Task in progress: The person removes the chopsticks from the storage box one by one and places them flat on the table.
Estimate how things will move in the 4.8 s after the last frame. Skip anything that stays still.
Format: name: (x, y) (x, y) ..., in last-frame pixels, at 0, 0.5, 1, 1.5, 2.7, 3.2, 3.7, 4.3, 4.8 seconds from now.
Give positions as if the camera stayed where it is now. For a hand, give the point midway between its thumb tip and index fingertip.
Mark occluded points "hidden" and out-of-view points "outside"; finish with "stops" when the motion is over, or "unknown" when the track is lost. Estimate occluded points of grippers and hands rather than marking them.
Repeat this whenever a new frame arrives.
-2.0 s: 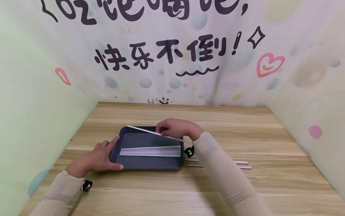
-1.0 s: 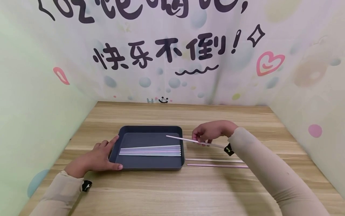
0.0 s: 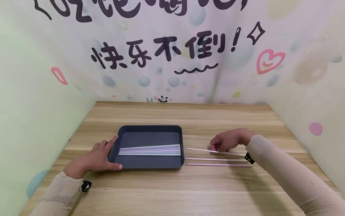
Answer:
right hand: (219, 152) (218, 153) (218, 153) (218, 152) (217, 154) (217, 154) (217, 153) (212, 148) (189, 137)

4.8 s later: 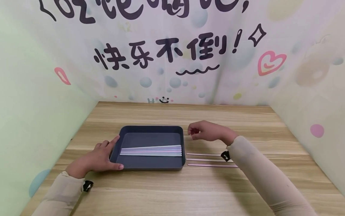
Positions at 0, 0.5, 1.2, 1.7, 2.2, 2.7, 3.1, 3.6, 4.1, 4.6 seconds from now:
right hand: (190, 137) (170, 136) (150, 135) (147, 141) (148, 145) stops

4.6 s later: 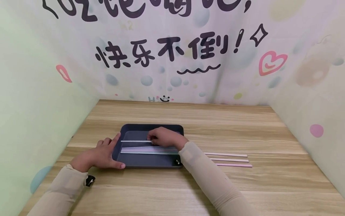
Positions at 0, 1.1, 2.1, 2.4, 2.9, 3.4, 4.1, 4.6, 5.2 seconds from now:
pale green chopstick: (151, 141) (153, 132) (184, 137) (196, 142) (214, 147) (216, 149) (215, 151) stops
right hand: (150, 142) (152, 131) (185, 137) (197, 142) (214, 147) stops

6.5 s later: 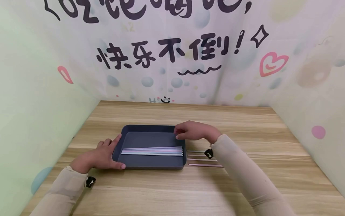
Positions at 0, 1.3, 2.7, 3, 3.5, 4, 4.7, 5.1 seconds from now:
purple chopstick: (152, 148) (152, 148) (153, 145) (153, 145) (152, 144) (151, 140) (154, 133) (158, 131)
right hand: (175, 137) (146, 144) (148, 145) (149, 146) (148, 144) (149, 140) (150, 133) (156, 130)

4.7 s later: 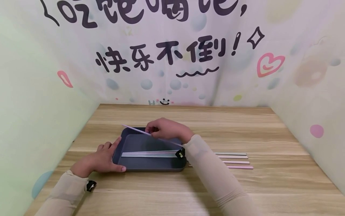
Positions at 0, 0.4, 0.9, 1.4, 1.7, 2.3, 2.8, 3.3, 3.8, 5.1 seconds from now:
purple chopstick: (153, 135) (157, 132) (169, 132) (192, 140) (206, 143) (217, 148) stops
right hand: (149, 135) (155, 132) (169, 133) (190, 140) (203, 143) (214, 148) (213, 149) (213, 147) (214, 148) (204, 141)

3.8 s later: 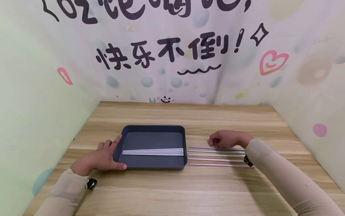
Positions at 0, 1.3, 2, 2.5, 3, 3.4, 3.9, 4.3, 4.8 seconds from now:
right hand: (215, 146) (205, 140) (182, 137) (161, 138) (148, 140) (147, 146) (150, 149) stops

